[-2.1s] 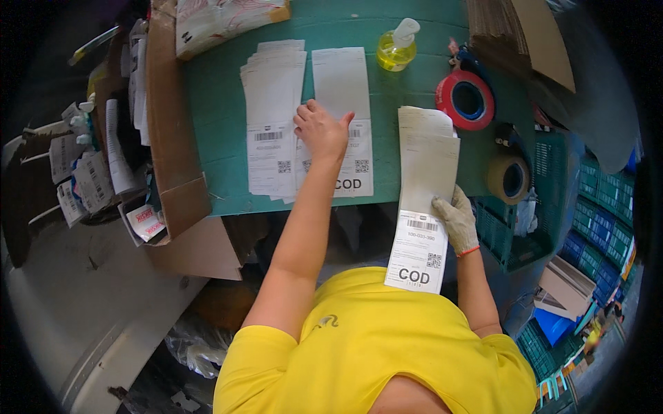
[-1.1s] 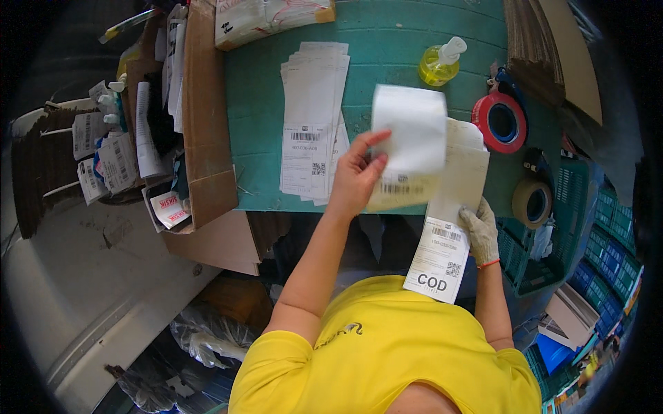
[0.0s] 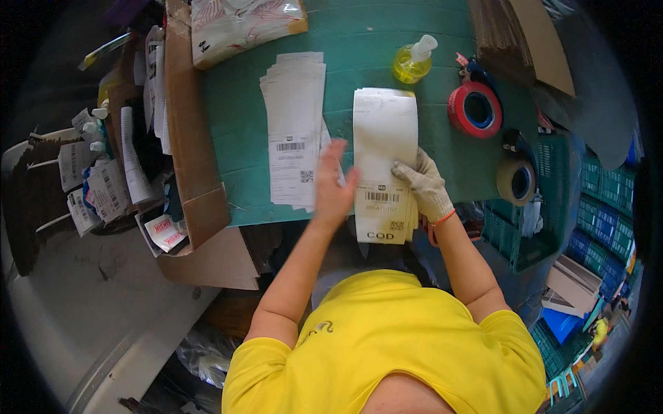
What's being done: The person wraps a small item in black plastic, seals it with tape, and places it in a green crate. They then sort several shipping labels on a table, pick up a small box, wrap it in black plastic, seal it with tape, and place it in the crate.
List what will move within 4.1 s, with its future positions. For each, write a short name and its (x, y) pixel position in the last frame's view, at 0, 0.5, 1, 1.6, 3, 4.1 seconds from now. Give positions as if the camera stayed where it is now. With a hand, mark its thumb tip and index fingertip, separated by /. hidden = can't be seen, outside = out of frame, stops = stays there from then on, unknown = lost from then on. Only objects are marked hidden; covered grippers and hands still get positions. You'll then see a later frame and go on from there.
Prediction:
stack of shipping labels: (387, 171) (345, 150) (347, 152) (367, 145) (353, 131) (363, 138)
single COD shipping label: (384, 166) (343, 145) (345, 154) hidden hidden hidden
fanned pile of shipping labels: (295, 130) (294, 125) (298, 128) (323, 160) hidden hidden
left hand: (349, 167)/(333, 141) (306, 139)/(281, 147) (300, 135)/(284, 137) (305, 163)/(301, 154) (297, 152)/(290, 139) (302, 152)/(297, 142)
right hand: (394, 164)/(392, 146) (352, 141)/(351, 129) (354, 140)/(353, 128) (370, 136)/(362, 127) (413, 128)/(411, 120) (435, 142)/(434, 125)

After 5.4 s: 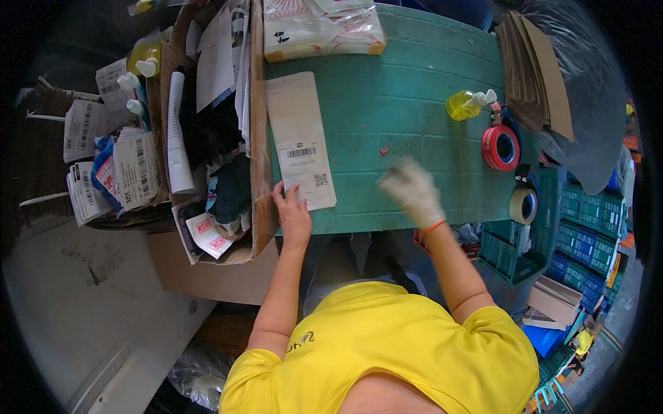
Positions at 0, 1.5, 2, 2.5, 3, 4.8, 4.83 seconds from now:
brown cardboard sheet: (549, 75) (549, 75) (547, 80) (485, 174) (437, 155) (527, 178) (527, 178)
left hand: (302, 201)/(295, 184) (526, 105)/(520, 87) (514, 82)/(508, 75) (376, 150)/(367, 131) (376, 170)/(375, 143) (359, 156)/(352, 139) (361, 153)/(355, 137)
right hand: (383, 187)/(396, 164) (479, 154)/(490, 133) (525, 171)/(538, 157) (409, 207)/(411, 190) (437, 243)/(440, 242) (436, 203)/(428, 183) (427, 200)/(420, 179)

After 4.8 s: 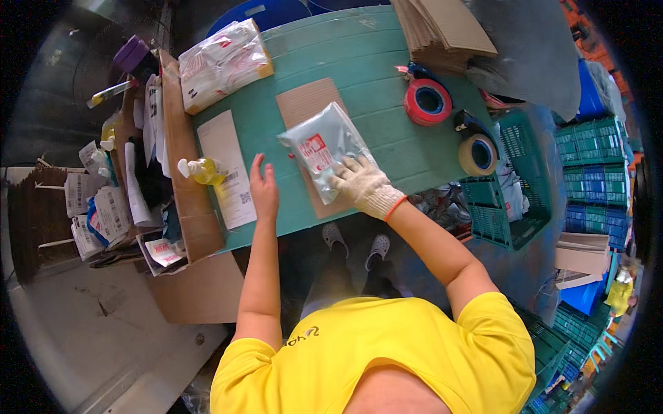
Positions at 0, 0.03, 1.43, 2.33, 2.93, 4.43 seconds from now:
grey plastic pouch: (326, 150) (326, 149) (324, 142) (342, 129) (344, 137) (303, 129)
left hand: (275, 166)/(269, 154) (276, 163)/(271, 151) (312, 164)/(312, 147) (325, 142)/(309, 126) (163, 100)/(158, 103) (332, 199)/(325, 188)
right hand: (345, 183)/(330, 166) (340, 184)/(329, 167) (357, 141)/(340, 129) (358, 121)/(363, 133) (369, 111)/(373, 105) (357, 173)/(352, 113)

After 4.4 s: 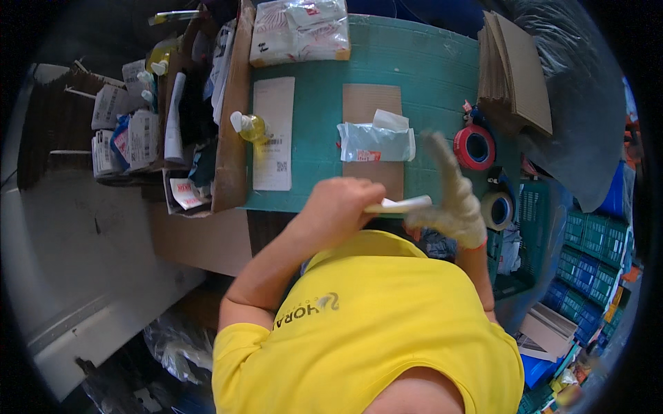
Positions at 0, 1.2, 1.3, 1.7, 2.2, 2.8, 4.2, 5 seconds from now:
brown cardboard sheet: (373, 160) (373, 160) (373, 160) (373, 160) (373, 156) (380, 169) (382, 185) (382, 187)
grey plastic pouch: (376, 141) (374, 137) (387, 138) (387, 151) (384, 141) (353, 191) (342, 178) (341, 181)
small bundle of printed cards: (399, 206) (419, 160) (430, 129) (369, 123) hidden hidden hidden hidden
clear tape roll with blue dispenser: (497, 209) (497, 209) (497, 209) (497, 209) (497, 209) (497, 209) (497, 209) (414, 153)
left hand: (374, 208)/(373, 196) (396, 151)/(392, 137) (387, 132)/(379, 118) (382, 146)/(374, 143) (398, 128)/(392, 114) (394, 170)/(397, 165) (358, 201)/(372, 181) (366, 208)/(383, 196)
right hand: (406, 197)/(424, 147) (429, 162)/(425, 150) (443, 137)/(440, 124) (383, 114)/(378, 110) (376, 227)/(372, 195) (398, 186)/(399, 172) (463, 187)/(472, 181) (415, 163)/(414, 138)

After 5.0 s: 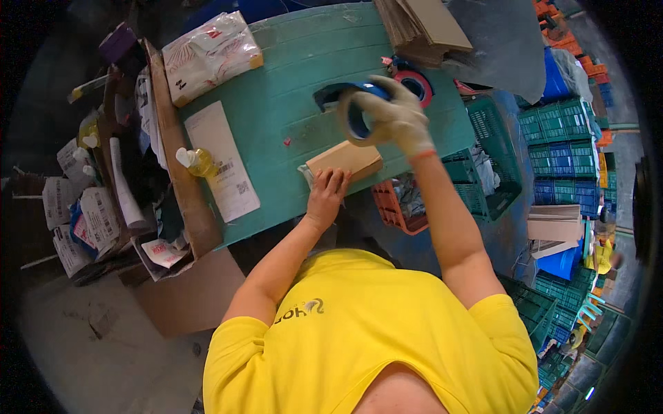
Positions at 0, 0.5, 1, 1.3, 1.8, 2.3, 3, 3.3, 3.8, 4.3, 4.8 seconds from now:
brown cardboard sheet: (344, 162) (338, 141) (315, 111) (314, 112) (320, 114) (320, 114) (320, 114) (320, 114) (320, 114) (320, 114) (313, 124)
grey plastic pouch: (305, 173) hidden hidden hidden (292, 137) hidden hidden hidden hidden hidden (284, 136)
clear tape roll with blue dispenser: (360, 114) (359, 159) (333, 131) (347, 152) (456, 125) stops
black bubble wrap sheet: hidden hidden hidden hidden hidden hidden (362, 194) (396, 189) (410, 241) (336, 182) (318, 179)
left hand: (338, 191)/(349, 172) (333, 165)/(326, 154) (303, 144)/(288, 106) (303, 153)/(286, 111) (347, 192)/(357, 155) (370, 173)/(371, 161) (354, 172)/(344, 156) (354, 135)/(337, 118) (426, 234)/(424, 226) (288, 143)/(271, 117) (329, 211)/(325, 187)
right hand: (365, 123)/(354, 100) (356, 167)/(358, 137) (326, 143)/(340, 111) (347, 136)/(358, 125) (460, 132)/(471, 124) (423, 216)/(425, 215) (398, 201)/(399, 202) (433, 219)/(438, 218) (425, 254)/(426, 245) (362, 116)/(363, 107) (317, 86)/(329, 87)

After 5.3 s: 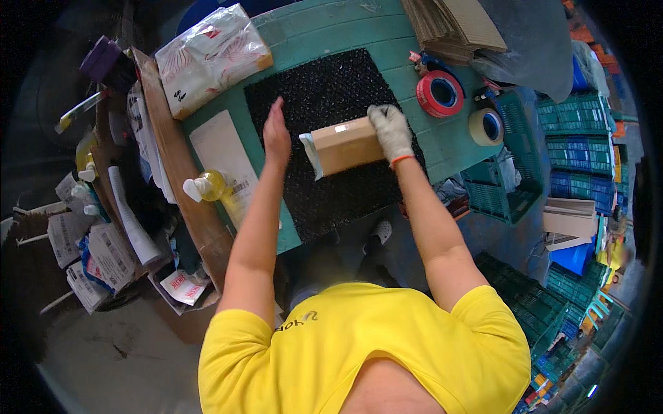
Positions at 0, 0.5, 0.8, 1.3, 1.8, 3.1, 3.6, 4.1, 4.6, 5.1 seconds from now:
brown cardboard sheet: (346, 146) (336, 126) (341, 127) (349, 151) hidden hidden hidden hidden hidden hidden
grey plastic pouch: (310, 155) (307, 155) (305, 154) (319, 186) hidden hidden hidden hidden hidden hidden
red tape roll with blue dispenser: (439, 93) (439, 93) (439, 93) (439, 93) (439, 93) (439, 93) (433, 94) (360, 136) (385, 153) (374, 164)
black bubble wrap sheet: (334, 145) (333, 149) (336, 151) (343, 162) (352, 162) (346, 152) (362, 177) (360, 182) (362, 185) (336, 127)
left hand: (287, 106)/(285, 92) (316, 128)/(298, 109) (336, 116)/(330, 103) (341, 144)/(335, 127) (343, 153)/(350, 141) (326, 161)/(320, 154) (348, 211)/(356, 187) (363, 200)/(367, 184) (372, 204)/(376, 192) (326, 121)/(314, 107)
right hand: (369, 106)/(375, 113) (360, 105)/(377, 87) (376, 211)/(369, 195) (388, 208)/(370, 200) (362, 147)/(356, 143) (355, 172)/(344, 157) (442, 97)/(454, 90) (366, 120)/(360, 90) (347, 124)/(369, 113) (371, 177)/(389, 139)

